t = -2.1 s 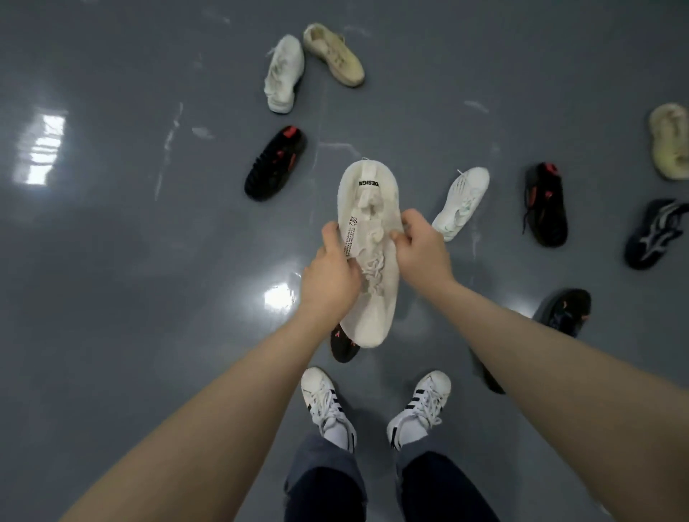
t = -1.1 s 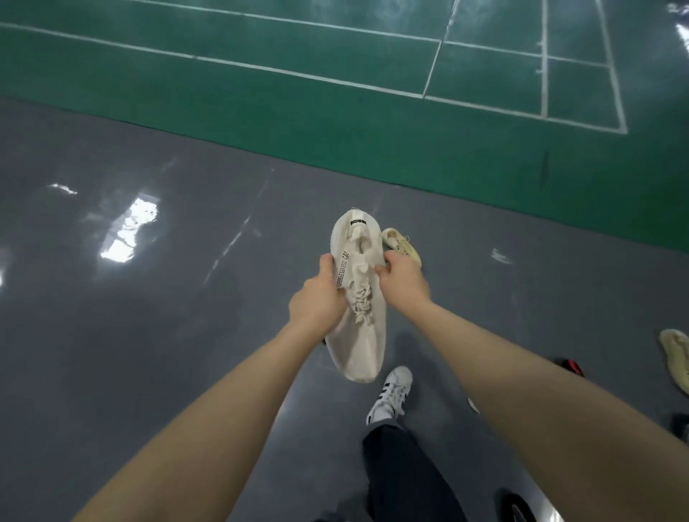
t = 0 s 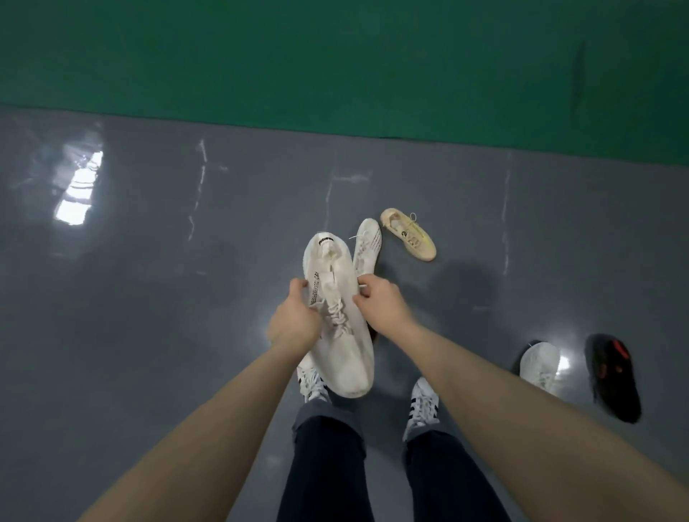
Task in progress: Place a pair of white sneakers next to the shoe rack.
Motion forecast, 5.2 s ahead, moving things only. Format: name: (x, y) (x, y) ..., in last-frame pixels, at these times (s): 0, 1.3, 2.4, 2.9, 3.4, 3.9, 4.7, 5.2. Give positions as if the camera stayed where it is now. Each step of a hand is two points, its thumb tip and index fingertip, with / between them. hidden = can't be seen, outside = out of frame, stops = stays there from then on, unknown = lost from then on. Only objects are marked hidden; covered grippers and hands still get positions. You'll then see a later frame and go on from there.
white sneaker with black lettering: (337, 313) (340, 267) (404, 266) (536, 357) outside outside outside outside
left hand: (309, 303)/(305, 282) (327, 265)/(326, 253) (388, 256)/(386, 255) (530, 326)/(524, 321) outside outside outside outside
right hand: (358, 295)/(354, 299) (363, 264)/(363, 264) (414, 262)/(413, 257) (554, 365)/(552, 370) outside outside outside outside

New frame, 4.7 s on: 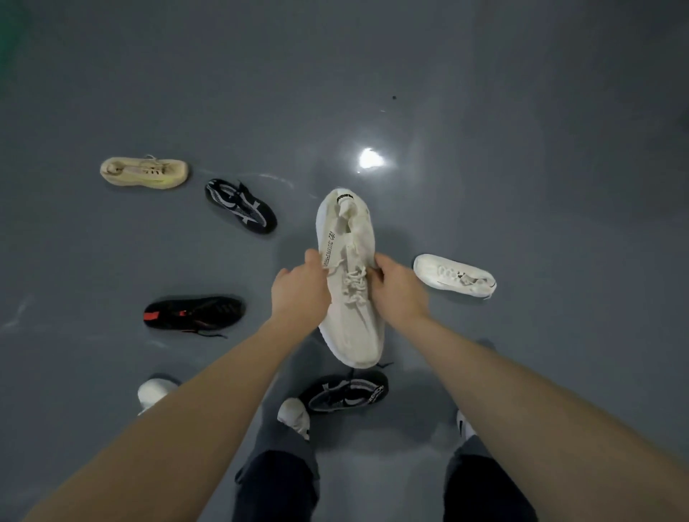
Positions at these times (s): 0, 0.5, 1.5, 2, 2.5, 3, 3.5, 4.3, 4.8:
white sneaker with black lettering: (350, 279) (398, 291) (402, 295) (425, 263) (536, 274) outside outside outside outside
white sneaker with black lettering: (454, 276) (454, 276) (463, 269) (512, 262) outside outside outside outside outside
left hand: (314, 270)/(312, 268) (397, 280)/(396, 278) (413, 280)/(414, 277) (449, 248)/(450, 247) (642, 260)/(634, 253) outside outside outside outside
right hand: (371, 267)/(370, 275) (428, 275)/(430, 270) (483, 266)/(481, 265) (542, 266)/(538, 271) outside outside outside outside outside

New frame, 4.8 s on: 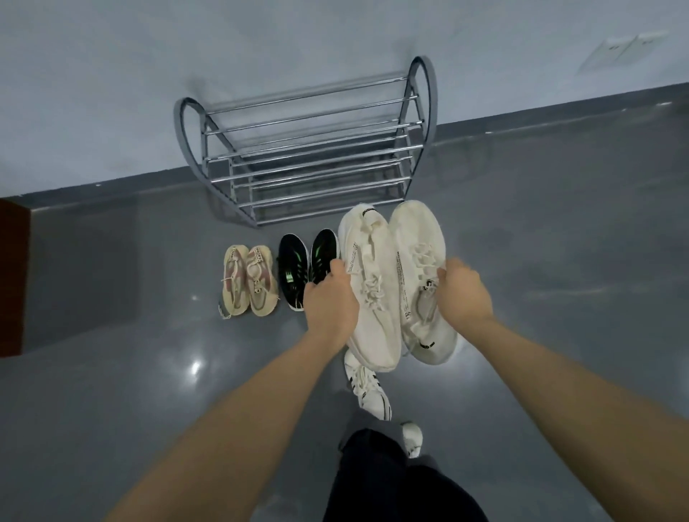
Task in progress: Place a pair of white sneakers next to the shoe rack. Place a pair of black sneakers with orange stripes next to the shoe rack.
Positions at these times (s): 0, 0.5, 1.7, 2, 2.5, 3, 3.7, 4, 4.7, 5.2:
white sneaker with black lettering: (370, 287) (376, 276) (359, 268) (355, 267) (355, 267) (355, 267) (355, 267) (355, 267) hidden hidden
white sneaker with black lettering: (422, 281) (421, 243) (391, 251) (391, 261) (391, 261) (391, 261) (391, 261) hidden hidden hidden
left hand: (336, 286)/(339, 273) (348, 246)/(346, 238) (363, 259)/(353, 247) (372, 250)/(366, 240) (415, 198)/(417, 196) (550, 104)/(551, 110) outside outside unknown
right hand: (448, 272)/(448, 275) (439, 225)/(437, 229) (396, 251)/(402, 247) (409, 245)/(409, 237) (460, 202)/(451, 200) (612, 134)/(593, 136) outside outside unknown

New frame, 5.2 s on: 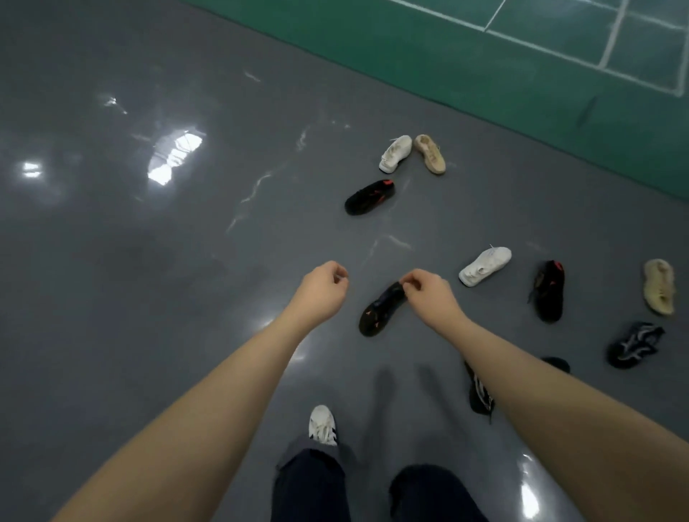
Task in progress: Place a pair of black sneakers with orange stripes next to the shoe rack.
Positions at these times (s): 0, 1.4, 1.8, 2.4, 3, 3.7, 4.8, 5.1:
black sneaker with orange marks: (383, 308) (382, 305) (404, 285) (473, 270) (501, 307) (611, 363) (538, 346) (530, 348)
black sneaker with orange marks: (556, 366) (556, 366) (556, 366) (556, 366) (556, 366) (556, 366) (556, 366) (539, 381)
left hand: (342, 275)/(346, 275) (378, 307)/(368, 298) (399, 280)/(390, 273) (464, 250)/(454, 256) (482, 292)/(467, 296) (587, 355)/(574, 351) (523, 340)/(521, 339) (516, 343)/(514, 342)
right hand: (409, 286)/(400, 286) (391, 300)/(386, 298) (411, 280)/(407, 280) (484, 262)/(500, 256) (507, 322)/(516, 313) (636, 381)/(635, 365) (549, 387)/(550, 393) (537, 389)/(540, 396)

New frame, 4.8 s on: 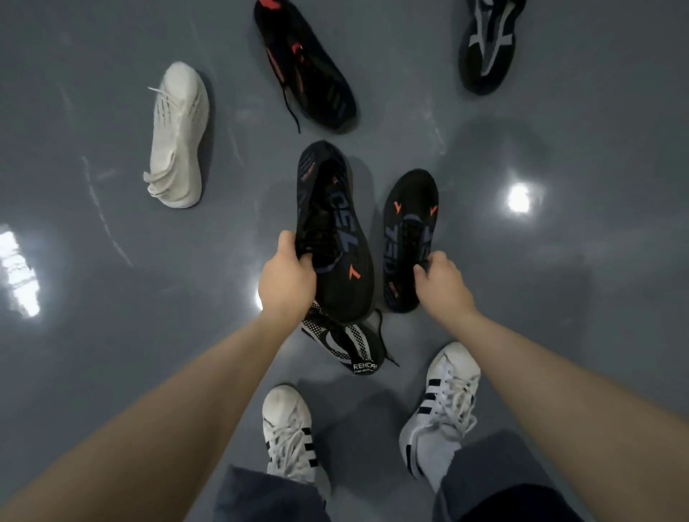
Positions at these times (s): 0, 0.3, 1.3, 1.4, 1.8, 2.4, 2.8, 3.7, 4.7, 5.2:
black sneaker with orange marks: (334, 231) (340, 228) (599, 38) outside hidden hidden hidden hidden hidden hidden
black sneaker with orange marks: (410, 239) (409, 238) outside outside hidden hidden hidden hidden hidden hidden
left hand: (301, 249)/(301, 245) (314, 243)/(313, 241) outside/(499, 7) outside unknown
right hand: (417, 262)/(428, 261) (413, 257)/(426, 257) outside outside unknown

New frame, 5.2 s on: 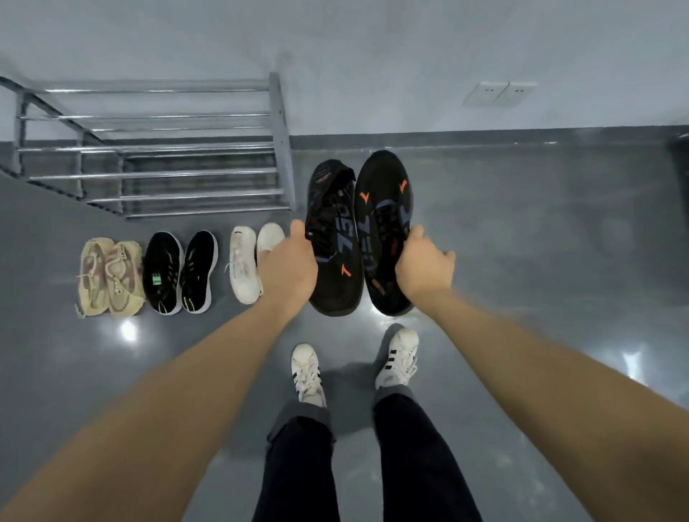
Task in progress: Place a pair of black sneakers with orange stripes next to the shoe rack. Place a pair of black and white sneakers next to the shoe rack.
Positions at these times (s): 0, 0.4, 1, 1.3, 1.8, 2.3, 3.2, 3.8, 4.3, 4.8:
black sneaker with orange marks: (334, 238) (337, 242) (321, 252) (319, 250) (319, 252) (319, 252) (319, 252) hidden hidden hidden
black sneaker with orange marks: (384, 232) (375, 239) (346, 249) (345, 249) (344, 255) (344, 255) (344, 255) hidden hidden hidden
left hand: (296, 241)/(296, 235) (317, 245)/(316, 243) (305, 259)/(306, 258) (310, 263)/(310, 259) (318, 255)/(315, 244) (250, 236)/(253, 226) outside outside outside outside
right hand: (415, 254)/(414, 243) (395, 249)/(393, 242) (360, 256)/(360, 254) (355, 258)/(355, 256) (359, 254)/(355, 244) (299, 227)/(292, 225) outside outside outside outside

